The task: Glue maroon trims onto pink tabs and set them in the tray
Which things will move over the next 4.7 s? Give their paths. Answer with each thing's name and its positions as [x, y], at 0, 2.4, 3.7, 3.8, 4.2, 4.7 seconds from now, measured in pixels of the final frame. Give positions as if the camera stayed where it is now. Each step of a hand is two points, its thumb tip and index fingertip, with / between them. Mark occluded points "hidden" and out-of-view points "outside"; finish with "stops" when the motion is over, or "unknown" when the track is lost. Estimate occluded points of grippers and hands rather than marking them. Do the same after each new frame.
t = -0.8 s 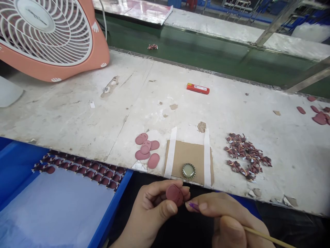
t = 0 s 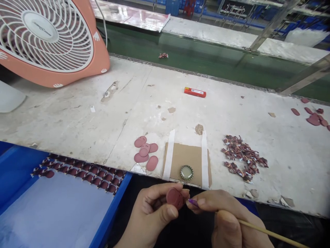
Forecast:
wooden glue stick with purple tip: [245, 224] [212, 99] [266, 215] [281, 221] [242, 231] [236, 236]
pink oval tab: [175, 198] hidden hidden [178, 211] [183, 219] [184, 220]
maroon and white trim: hidden hidden [239, 183] [251, 201] [213, 217] [200, 217]
small bunch of maroon trims: hidden [207, 87] [231, 126] stops
right hand: [222, 212]/[200, 205] [204, 89]/[206, 85] [244, 189]/[239, 183] [246, 207]/[246, 197] [209, 224]/[208, 213] [204, 221]/[203, 216]

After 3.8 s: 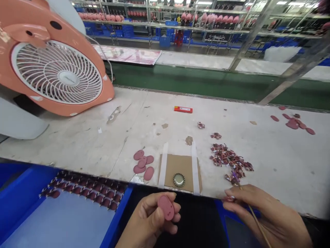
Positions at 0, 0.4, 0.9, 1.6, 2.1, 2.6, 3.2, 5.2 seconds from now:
wooden glue stick with purple tip: [253, 212] [216, 219] [210, 223] [209, 226] [206, 225] [204, 226] [206, 228] hidden
pink oval tab: [166, 207] [171, 214] [173, 216] [174, 213] [173, 212] [172, 212] [174, 213] hidden
maroon and white trim: [230, 198] [195, 211] [185, 212] [182, 213] [180, 213] [177, 214] [179, 216] hidden
left hand: [168, 206]/[172, 199] [172, 212]/[178, 206] [173, 214]/[179, 221] [175, 210]/[180, 215] [174, 207]/[180, 216] [173, 208]/[179, 219] [176, 210]/[181, 218] unknown
right hand: [227, 204]/[226, 196] [193, 218]/[190, 207] [188, 216]/[186, 210] [187, 219]/[183, 215] [184, 217]/[179, 215] [181, 216]/[177, 219] [184, 218]/[179, 219] unknown

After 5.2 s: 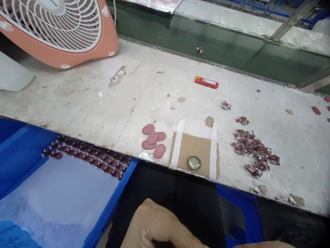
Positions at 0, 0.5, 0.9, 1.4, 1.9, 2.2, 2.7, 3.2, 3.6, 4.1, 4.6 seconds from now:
wooden glue stick with purple tip: hidden hidden hidden outside outside outside [249, 246] outside outside [234, 247] [240, 242]
pink oval tab: hidden hidden [188, 225] [177, 191] [175, 189] [174, 187] [171, 185] [168, 188] [167, 187] [172, 190] [165, 209]
maroon and white trim: hidden hidden hidden [179, 185] [176, 183] [175, 180] [172, 179] [170, 182] [168, 182] [173, 184] [170, 194]

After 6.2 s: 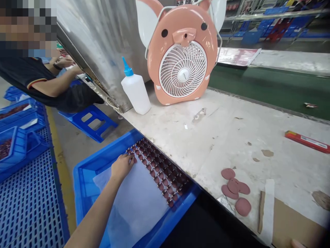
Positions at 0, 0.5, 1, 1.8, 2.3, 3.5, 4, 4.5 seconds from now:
pink oval tab: [131, 161] [131, 162] [137, 158] stops
maroon and white trim: [129, 158] [130, 160] [134, 153] stops
pink oval tab: [243, 207] [243, 207] [243, 207] hidden hidden outside outside outside
left hand: [136, 160]/[135, 156] [136, 160]/[134, 156] [176, 176]/[178, 170] [235, 243]/outside [256, 225]/[255, 210] outside unknown

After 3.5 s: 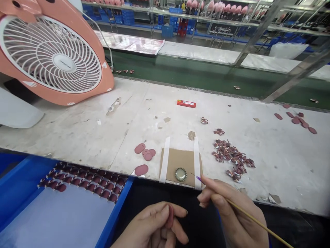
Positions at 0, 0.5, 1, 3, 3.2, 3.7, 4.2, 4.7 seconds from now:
wooden glue stick with purple tip: [245, 213] [199, 212] [219, 216] [232, 208] [234, 200] [223, 207] [221, 212] [230, 202]
pink oval tab: [169, 216] [171, 219] [173, 222] [166, 200] [165, 198] [168, 199] stops
right hand: [215, 197]/[204, 179] [185, 205]/[172, 190] [197, 209]/[182, 189] [204, 191]/[191, 192] [198, 183]/[189, 185] [205, 200]/[189, 205] [202, 203]/[188, 205] [208, 191]/[193, 193]

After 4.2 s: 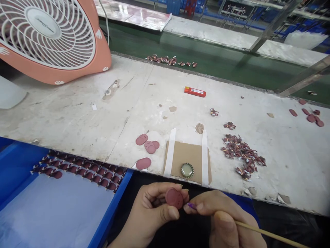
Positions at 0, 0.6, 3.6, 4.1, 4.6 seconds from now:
wooden glue stick with purple tip: [250, 227] [258, 213] [282, 240] [244, 241] [231, 247]
pink oval tab: [174, 198] [174, 197] hidden [180, 227] [177, 226]
maroon and white trim: hidden hidden outside [198, 224] [186, 224]
right hand: [223, 213]/[202, 212] [226, 196]/[207, 196] unknown

